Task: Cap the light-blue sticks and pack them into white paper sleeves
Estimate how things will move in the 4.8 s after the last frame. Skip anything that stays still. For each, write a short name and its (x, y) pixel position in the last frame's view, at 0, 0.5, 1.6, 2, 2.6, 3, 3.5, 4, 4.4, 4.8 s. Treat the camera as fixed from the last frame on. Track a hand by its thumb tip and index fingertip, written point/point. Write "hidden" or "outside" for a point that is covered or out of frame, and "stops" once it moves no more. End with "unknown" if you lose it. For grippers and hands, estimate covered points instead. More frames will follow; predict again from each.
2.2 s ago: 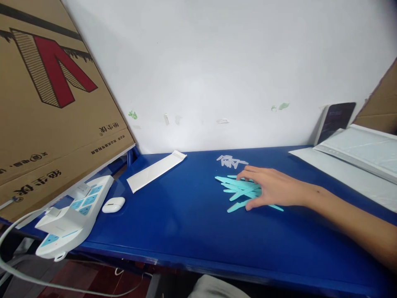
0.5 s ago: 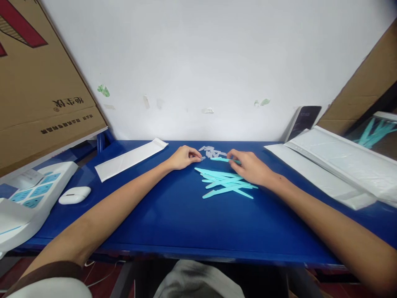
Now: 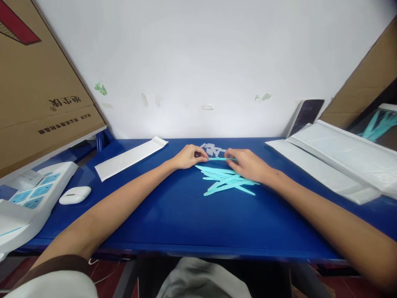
light-blue stick: hidden hidden (226, 152) (230, 151) (226, 151) (224, 153) (221, 158) (220, 165) stops
light-blue stick: hidden hidden hidden hidden hidden hidden hidden (214, 171) (216, 171) (216, 153)
translucent plastic cap: hidden hidden (201, 154) (203, 155) (206, 152) (207, 153) (209, 156) (208, 165) stops
left hand: (209, 160)/(209, 160) (210, 159)/(211, 159) (202, 156)/(201, 156) (203, 155)/(202, 156) (205, 153)/(205, 154) (205, 154)/(206, 154) (211, 153)/(214, 154) (205, 154)/(214, 153) (198, 152)/(202, 153) (200, 153)/(200, 152)
right hand: (228, 160)/(226, 161) (224, 162)/(221, 161) (235, 153)/(229, 153) (229, 158)/(230, 151) (233, 152)/(228, 153) (231, 155)/(226, 154) (230, 157)/(224, 158) (224, 172)/(230, 174) (224, 175)/(225, 176) (229, 157)/(230, 160)

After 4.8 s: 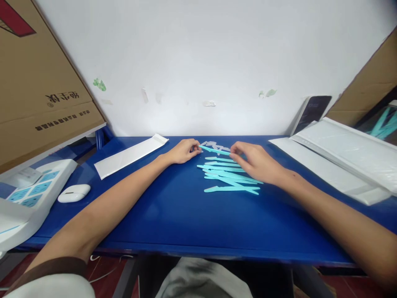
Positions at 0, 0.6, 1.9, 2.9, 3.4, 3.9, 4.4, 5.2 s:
light-blue stick: (218, 151) (229, 152) (224, 160) (222, 161) (222, 161) hidden hidden hidden
small bunch of light-blue sticks: hidden hidden hidden (225, 171) (227, 173) (225, 163) (227, 147) (228, 144)
translucent plastic cap: hidden hidden hidden hidden (203, 145) (204, 148) (204, 150) (196, 150)
left hand: (202, 151)/(202, 150) (200, 147)/(203, 146) (206, 144)/(202, 150) (198, 144)/(194, 146) (202, 149)/(204, 144) (200, 150)/(202, 152) (203, 149)/(205, 149) (194, 140)/(196, 139)
right hand: (232, 155)/(232, 158) (235, 154)/(231, 155) (232, 158)/(229, 160) (234, 170)/(235, 173) (238, 172)/(238, 173) (234, 165)/(235, 168) (238, 149)/(236, 150) (240, 148)/(234, 148)

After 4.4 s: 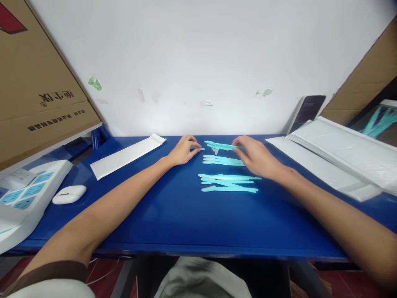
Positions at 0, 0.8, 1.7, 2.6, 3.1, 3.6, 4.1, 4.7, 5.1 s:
small bunch of light-blue sticks: (224, 147) (225, 143) (223, 145) (223, 149) (222, 150) (223, 149) (217, 150) (212, 150) (211, 153)
translucent plastic cap: (201, 149) (193, 149) (196, 149) (199, 151) (197, 149) (195, 150) (191, 159) stops
left hand: (200, 149)/(202, 148) (191, 139)/(194, 138) (194, 149)/(197, 149) (199, 153)/(202, 154) (199, 153)/(199, 149) (196, 153)/(196, 150) (194, 163)/(193, 158) (192, 155)/(192, 155) (192, 156)/(193, 158)
right hand: (235, 148)/(233, 149) (236, 147)/(231, 147) (235, 148)/(230, 148) (236, 151)/(228, 149) (236, 151)/(228, 149) (235, 150)/(227, 148) (232, 151)/(223, 150) (234, 152)/(221, 149) (232, 154)/(219, 152)

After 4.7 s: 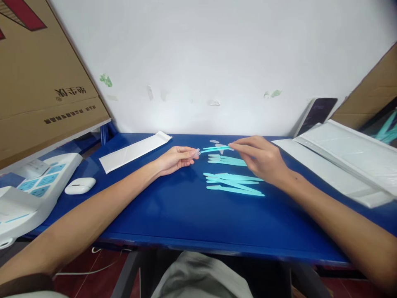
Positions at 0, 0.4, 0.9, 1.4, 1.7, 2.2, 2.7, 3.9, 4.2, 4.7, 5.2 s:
small bunch of light-blue sticks: (219, 149) (218, 152) (218, 150) (216, 155) (217, 155) (217, 159) (216, 159) (220, 159) (227, 156) stops
translucent plastic cap: (197, 153) (197, 155) (197, 155) (198, 157) (200, 157) (198, 159) (199, 158) (203, 158) hidden hidden hidden
left hand: (198, 153)/(197, 153) (199, 155)/(199, 156) (197, 153)/(198, 156) (201, 156)/(200, 159) (203, 158)/(206, 158) (200, 160)/(203, 161) (201, 160)/(203, 155) (208, 161)/(204, 164) (199, 156)/(199, 155) (206, 167)/(208, 168) (204, 165)/(207, 168)
right hand: (241, 151)/(228, 148) (239, 154)/(226, 151) (238, 154)/(225, 150) (236, 157)/(223, 154) (235, 157)/(222, 154) (231, 158)/(220, 159) (232, 159)/(218, 158) (231, 160)/(221, 157) (238, 156)/(231, 155) (235, 157)/(235, 158) (233, 186)/(232, 176)

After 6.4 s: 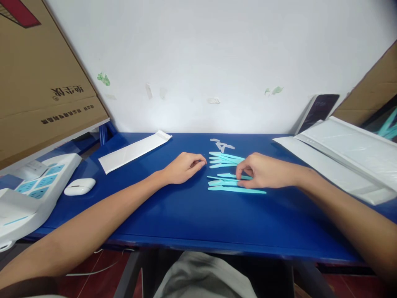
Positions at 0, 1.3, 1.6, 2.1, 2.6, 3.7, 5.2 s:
bunch of light-blue sticks: (228, 182) (222, 156) (222, 158) (217, 156) (217, 156) (237, 145) (240, 145)
left hand: (205, 163)/(207, 167) (214, 161)/(214, 150) (213, 159)/(212, 156) (212, 160)/(211, 160) (213, 156)/(213, 153) (204, 142)/(207, 140) (198, 153)/(203, 152)
right hand: (238, 185)/(242, 185) (229, 161)/(231, 164) (227, 163)/(229, 167) (226, 158)/(216, 163) (228, 162)/(216, 156) (243, 149)/(238, 146) (249, 146)/(247, 150)

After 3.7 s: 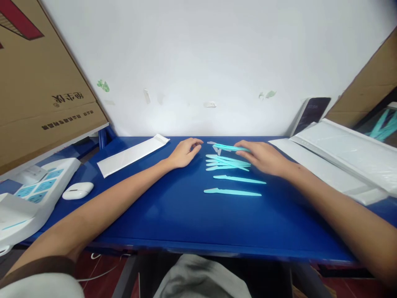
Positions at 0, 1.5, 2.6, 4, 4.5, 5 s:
translucent plastic cap: hidden (198, 156) (197, 160) (185, 165) (182, 166) (190, 161)
left hand: (200, 145)/(203, 144) (194, 156)/(199, 155) (188, 171)/(190, 170) (181, 163)/(190, 165) (178, 164)/(188, 168) (190, 161)/(189, 163)
right hand: (238, 151)/(233, 149) (244, 148)/(242, 152) (238, 149)/(235, 152) stops

